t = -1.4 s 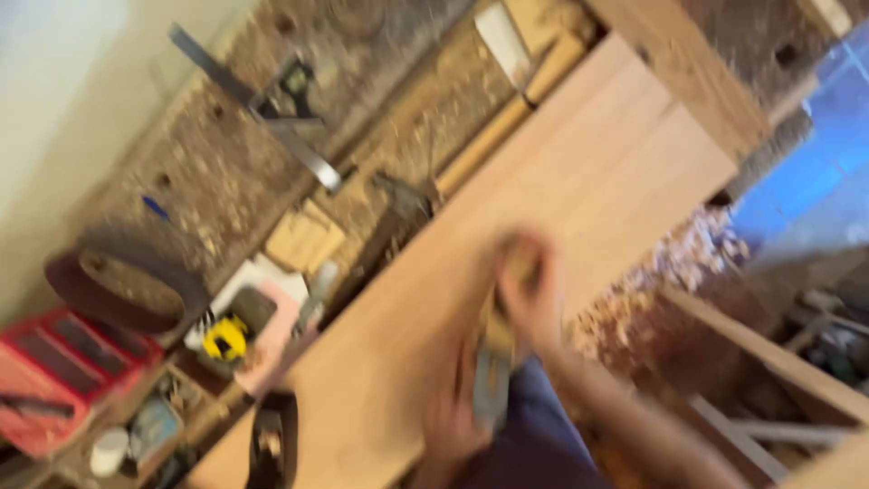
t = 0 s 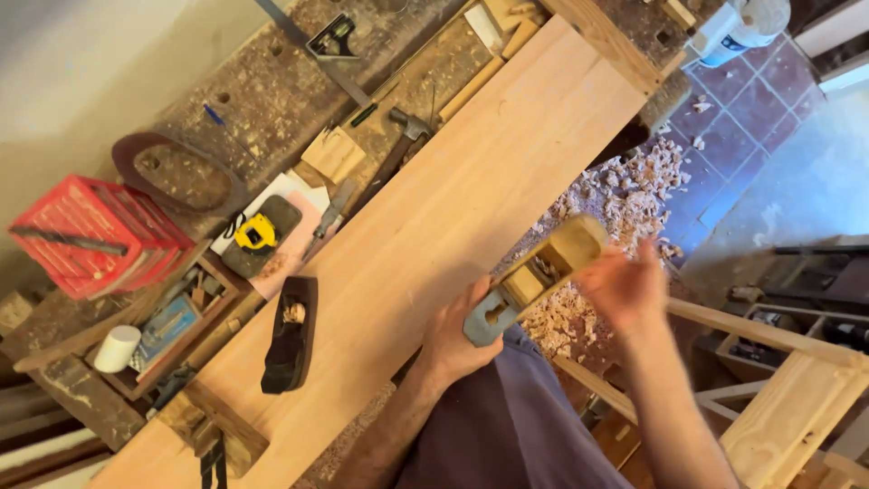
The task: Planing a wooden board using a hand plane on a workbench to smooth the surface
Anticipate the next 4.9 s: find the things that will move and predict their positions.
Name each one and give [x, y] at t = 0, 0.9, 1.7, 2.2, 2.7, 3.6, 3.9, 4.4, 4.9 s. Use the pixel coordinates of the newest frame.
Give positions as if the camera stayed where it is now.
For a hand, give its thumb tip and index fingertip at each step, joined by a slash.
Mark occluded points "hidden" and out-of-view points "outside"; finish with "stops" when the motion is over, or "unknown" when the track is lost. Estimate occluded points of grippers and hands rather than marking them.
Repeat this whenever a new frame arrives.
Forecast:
light wooden hand plane with steel blade: [527, 283] [474, 162] [472, 103] [444, 216] [435, 243] [432, 135] [419, 223] [420, 162] [391, 178]
left hand: [504, 337]/[492, 277] [480, 183]/[444, 159] [482, 148]/[452, 118] [452, 241]/[425, 221] [442, 267]/[417, 244] [437, 185]/[410, 158] [420, 249]/[399, 224] [419, 194]/[398, 174] [388, 213]/[370, 198]
right hand: [659, 224]/[605, 236] [480, 110]/[484, 103] [483, 65]/[491, 75] [454, 155]/[454, 153] [441, 174]/[443, 175] [445, 85]/[442, 104] [433, 161]/[426, 165] [432, 96]/[425, 107] [410, 155]/[405, 159]

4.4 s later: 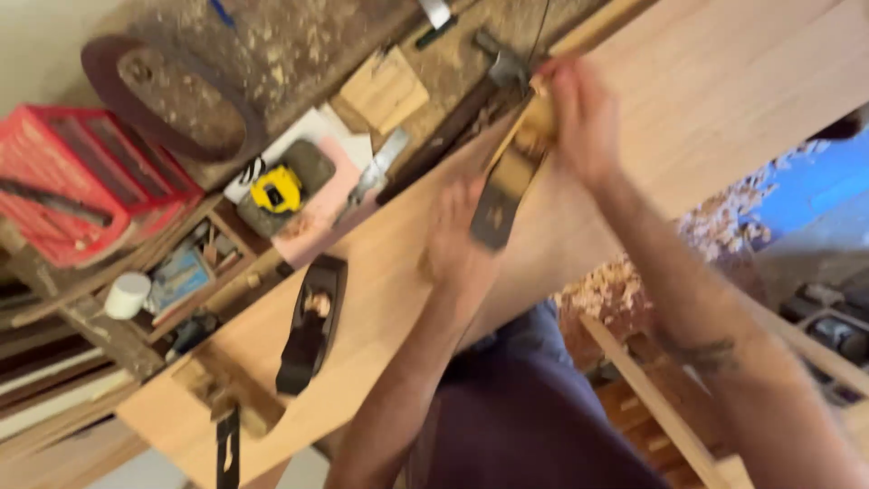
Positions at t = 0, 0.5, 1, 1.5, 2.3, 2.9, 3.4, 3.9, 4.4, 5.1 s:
light wooden hand plane with steel blade: [512, 170] [464, 182] [453, 234] [414, 372] [499, 181] [528, 177] [515, 263] [531, 263] [581, 136] [541, 259]
left hand: [499, 210]/[475, 175] [449, 227]/[429, 204] [453, 259]/[435, 232] [427, 381]/[392, 352] [494, 233]/[471, 199] [518, 215]/[493, 172] [508, 290]/[483, 259] [521, 287]/[494, 249] [570, 196]/[539, 154] [538, 280]/[500, 245]
right hand: [562, 75]/[541, 83] [500, 160]/[489, 155] [489, 155]/[475, 145] [448, 300]/[431, 292] [547, 126]/[531, 123] [573, 102]/[584, 82] [578, 180]/[564, 171] [585, 182]/[578, 163] [656, 49]/[632, 42] [591, 184]/[584, 160]

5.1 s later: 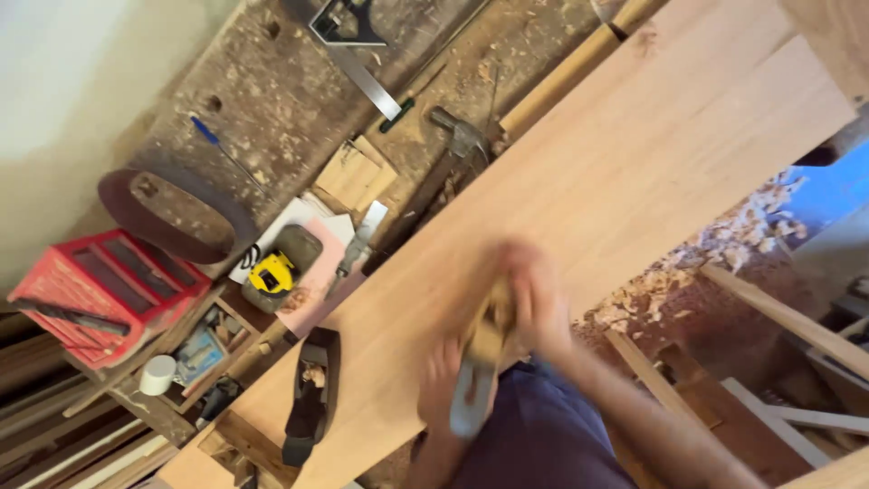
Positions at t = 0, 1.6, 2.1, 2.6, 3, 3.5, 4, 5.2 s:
light wooden hand plane with steel blade: [485, 342] [567, 140] [560, 146] [549, 270] [571, 284] [561, 229] [660, 63] [710, 39]
left hand: [490, 355]/[452, 325] [564, 187]/[530, 143] [529, 194]/[525, 171] [542, 299]/[512, 260] [561, 306]/[521, 270] [557, 271]/[523, 238] [644, 122]/[632, 82] [694, 105]/[662, 42]
right hand: [519, 273]/[512, 248] [632, 25]/[613, 29] [628, 43]/[607, 67] [610, 199]/[603, 172] [626, 186]/[606, 173] [634, 148]/[618, 133] outside outside

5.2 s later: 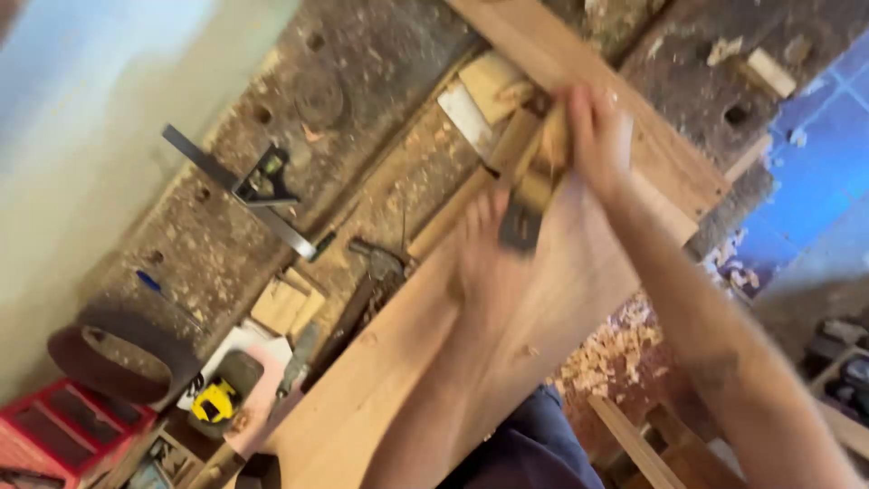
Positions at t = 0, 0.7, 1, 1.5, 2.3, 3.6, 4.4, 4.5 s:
light wooden hand plane with steel blade: [532, 189] [543, 232] [556, 215] [553, 318] [629, 82] [592, 151] [557, 330] [548, 305]
left hand: [536, 236]/[500, 190] [544, 275]/[515, 239] [560, 257]/[543, 230] [552, 351]/[517, 310] [626, 143]/[593, 102] [590, 190]/[558, 153] [555, 352]/[516, 308] [560, 337]/[513, 289]
right hand: [574, 88]/[562, 104] [583, 144]/[566, 141] [607, 140]/[596, 133] [609, 236]/[587, 228] outside/[682, 12] [647, 49]/[628, 62] [602, 234]/[583, 221] [594, 219]/[581, 205]

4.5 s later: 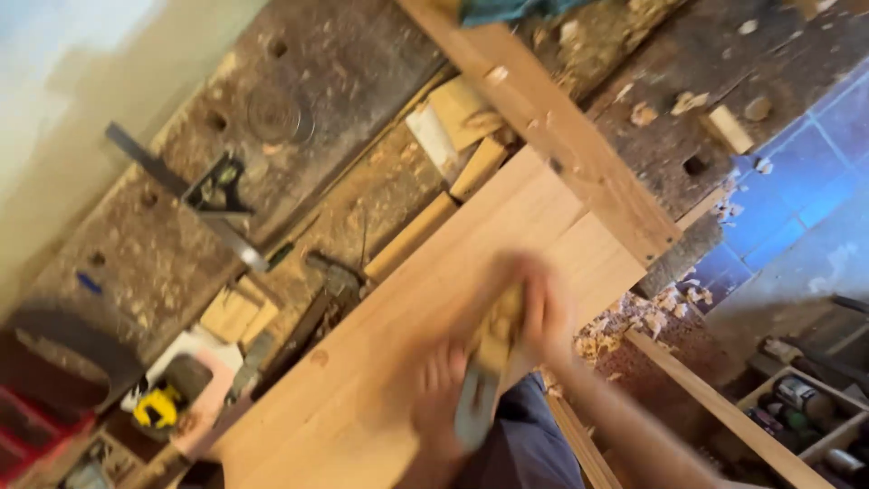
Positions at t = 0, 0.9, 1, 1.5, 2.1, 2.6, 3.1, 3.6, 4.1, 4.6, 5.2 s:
light wooden hand plane with steel blade: [490, 355] [482, 253] [468, 337] [478, 228] [512, 193] [530, 221] [464, 398] [457, 352] [436, 263] [417, 294] [425, 356]
left hand: [501, 382]/[460, 333] [485, 296]/[454, 256] [485, 382]/[442, 328] [477, 276]/[441, 246] [506, 232]/[484, 219] [554, 293]/[509, 230] [440, 413]/[436, 389] [465, 401]/[429, 343] [432, 304]/[408, 294] [434, 346]/[397, 307] [430, 384]/[402, 347]
right hand: [538, 277]/[527, 262] [521, 170]/[506, 163] [512, 263]/[499, 247] [518, 157]/[498, 149] [567, 109]/[558, 116] [578, 164]/[587, 143] [500, 338]/[482, 315] [487, 286]/[482, 258] [465, 191]/[452, 180] [454, 250]/[442, 232] [466, 285]/[462, 256]

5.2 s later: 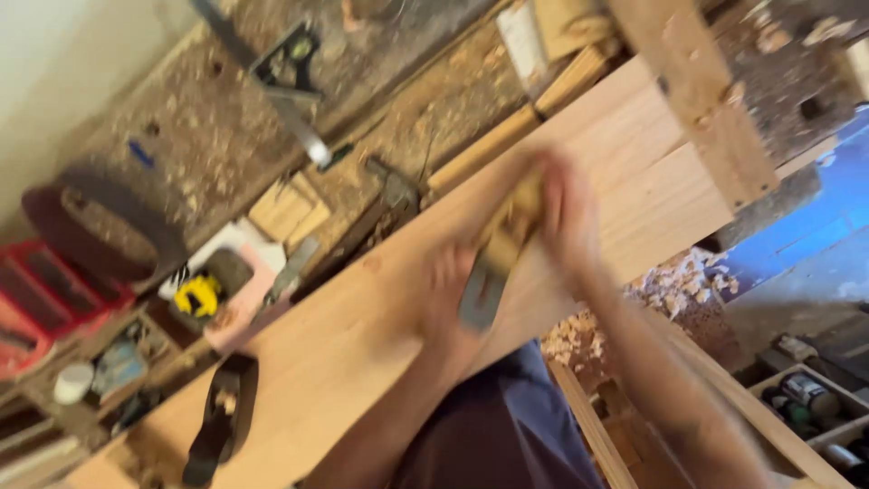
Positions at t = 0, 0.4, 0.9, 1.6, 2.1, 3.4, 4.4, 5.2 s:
light wooden hand plane with steel blade: [500, 251] [480, 304] [499, 200] [455, 243] [459, 206] [406, 252] [337, 399] [294, 444]
left hand: [499, 280]/[476, 240] [472, 331]/[454, 294] [490, 238]/[468, 213] [456, 291]/[425, 249] [459, 248]/[434, 217] [409, 280]/[386, 262] [349, 410]/[321, 377] [310, 449]/[292, 416]
right hand: [562, 179]/[558, 152] [529, 243]/[530, 213] [549, 124]/[540, 116] [502, 190]/[500, 159] [504, 135]/[496, 110] [440, 201]/[440, 173] [366, 353]/[361, 323] [311, 409]/[310, 380]

